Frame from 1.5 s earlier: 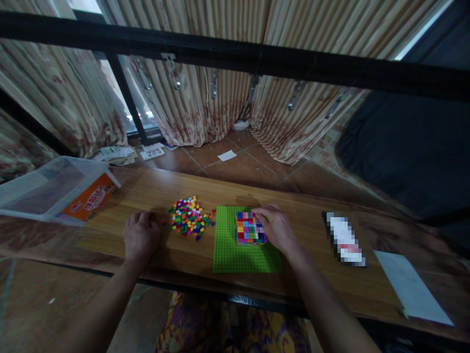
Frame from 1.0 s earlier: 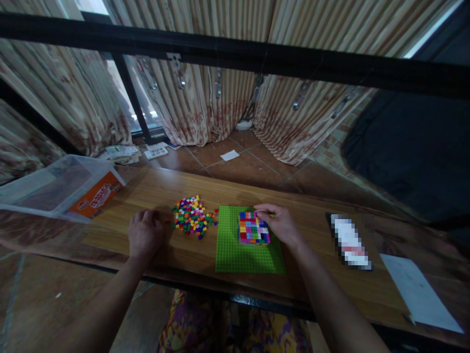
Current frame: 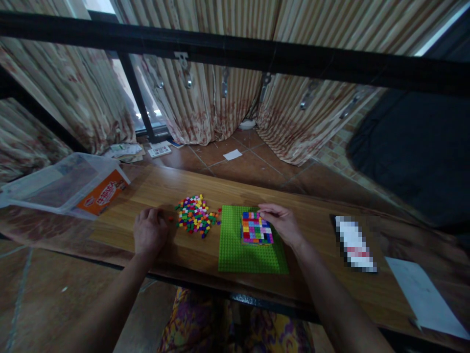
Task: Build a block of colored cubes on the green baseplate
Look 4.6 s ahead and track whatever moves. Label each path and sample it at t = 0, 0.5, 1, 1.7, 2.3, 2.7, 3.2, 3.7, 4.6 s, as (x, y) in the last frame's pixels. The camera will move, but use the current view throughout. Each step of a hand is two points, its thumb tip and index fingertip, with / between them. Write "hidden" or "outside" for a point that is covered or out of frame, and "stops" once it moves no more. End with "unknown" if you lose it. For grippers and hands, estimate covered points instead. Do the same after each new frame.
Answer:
small plastic cube: hidden hidden (200, 239) (240, 237) (260, 216) (262, 217) (264, 216) (261, 213) hidden
right hand: (260, 214)/(259, 207) (274, 210)/(271, 205) (201, 242)/(201, 242) (244, 243)/(235, 238) (263, 217)/(257, 218) (265, 218)/(260, 217) (267, 217)/(263, 216) (260, 212)/(260, 212) (258, 236)/(261, 210)

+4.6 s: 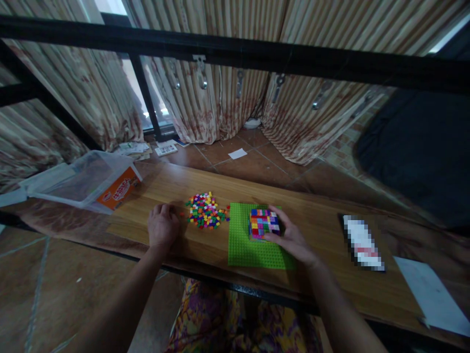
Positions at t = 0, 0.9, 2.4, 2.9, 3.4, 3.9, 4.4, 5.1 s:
small plastic cube: hidden (228, 220) (279, 210) (279, 210) (279, 209) hidden hidden hidden
right hand: (267, 231)/(270, 207) (234, 224)/(227, 222) (284, 212)/(275, 212) (281, 213)/(277, 210) (281, 213)/(279, 209) (281, 213)/(278, 210) (291, 209)/(289, 207) (224, 222)/(218, 222)

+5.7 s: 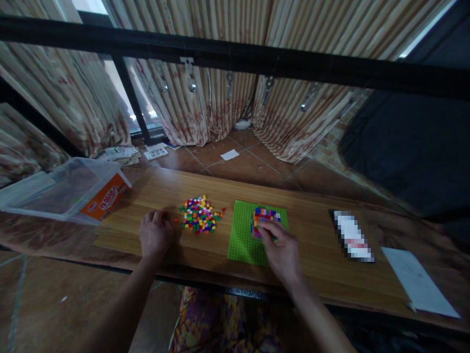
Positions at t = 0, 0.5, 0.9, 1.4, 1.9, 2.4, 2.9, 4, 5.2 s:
small plastic cube: (258, 225) (277, 214) (276, 217) (274, 210) (274, 211) hidden hidden hidden hidden
small plastic cube: hidden hidden hidden hidden hidden hidden (218, 219) (236, 235) (277, 210)
right hand: (262, 229)/(254, 227) (278, 215)/(275, 215) (278, 216)/(277, 216) (275, 210)/(271, 211) (274, 210)/(270, 212) (249, 219)/(242, 217) (220, 221)/(215, 222) (240, 238)/(233, 235) (281, 212)/(273, 211)

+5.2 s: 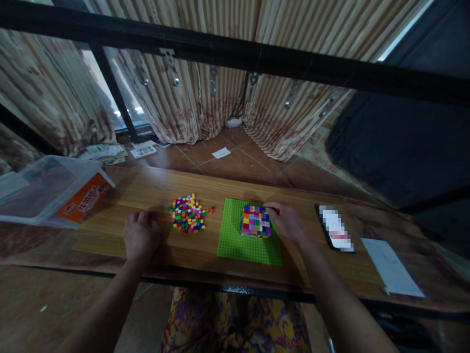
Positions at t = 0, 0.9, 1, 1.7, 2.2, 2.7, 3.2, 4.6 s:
small green cube: hidden hidden hidden hidden hidden (207, 213) (206, 230) (267, 212)
left hand: (152, 220)/(154, 214) (152, 219)/(155, 215) (152, 220)/(155, 214) (152, 220)/(155, 214) (152, 221)/(155, 215) (152, 221)/(155, 215) (152, 221)/(154, 216) (229, 247)/(225, 262)
right hand: (269, 209)/(261, 208) (265, 210)/(262, 209) (265, 210)/(261, 209) (266, 210)/(263, 208) (228, 225)/(221, 224) (209, 215)/(204, 213) (211, 232)/(207, 234) (268, 212)/(265, 211)

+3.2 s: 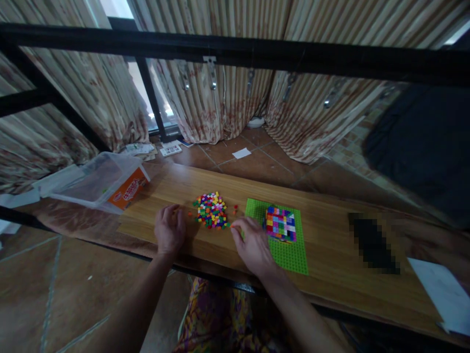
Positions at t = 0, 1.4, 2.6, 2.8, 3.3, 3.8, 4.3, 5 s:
small green cube: (231, 227) (293, 215) (291, 213) (297, 214) (287, 247) (298, 210) (293, 210) (292, 211)
left hand: (182, 214)/(182, 209) (253, 246)/(247, 261) (254, 247)/(250, 263) (256, 247)/(251, 262) (288, 245)/(284, 264) (259, 242)/(254, 249) (246, 234)/(242, 237) (246, 232)/(242, 235)
right hand: (235, 229)/(231, 231) (295, 215)/(291, 214) (293, 212)/(291, 213) (299, 214)/(296, 217) (291, 255)/(284, 251) (301, 212)/(295, 212) (298, 212)/(290, 211) (295, 213)/(290, 212)

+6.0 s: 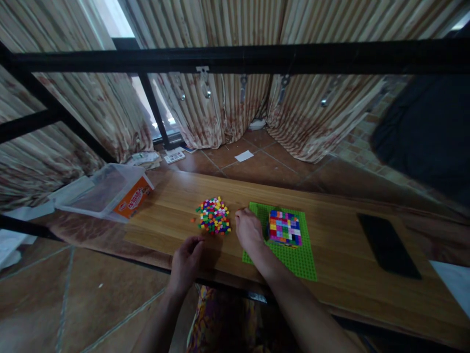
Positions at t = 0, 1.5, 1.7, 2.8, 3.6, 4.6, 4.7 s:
small orange cube: (237, 217) (300, 217) (300, 215) hidden hidden hidden hidden
small plastic cube: hidden hidden hidden hidden (229, 230) (271, 216) (271, 216)
left hand: (206, 242)/(205, 242) (191, 219)/(191, 217) stops
right hand: (238, 217)/(234, 219) (301, 218)/(298, 216) (299, 217)/(298, 213) (285, 223)/(278, 220) (233, 231)/(228, 235) (274, 217)/(270, 217) (274, 217)/(270, 217)

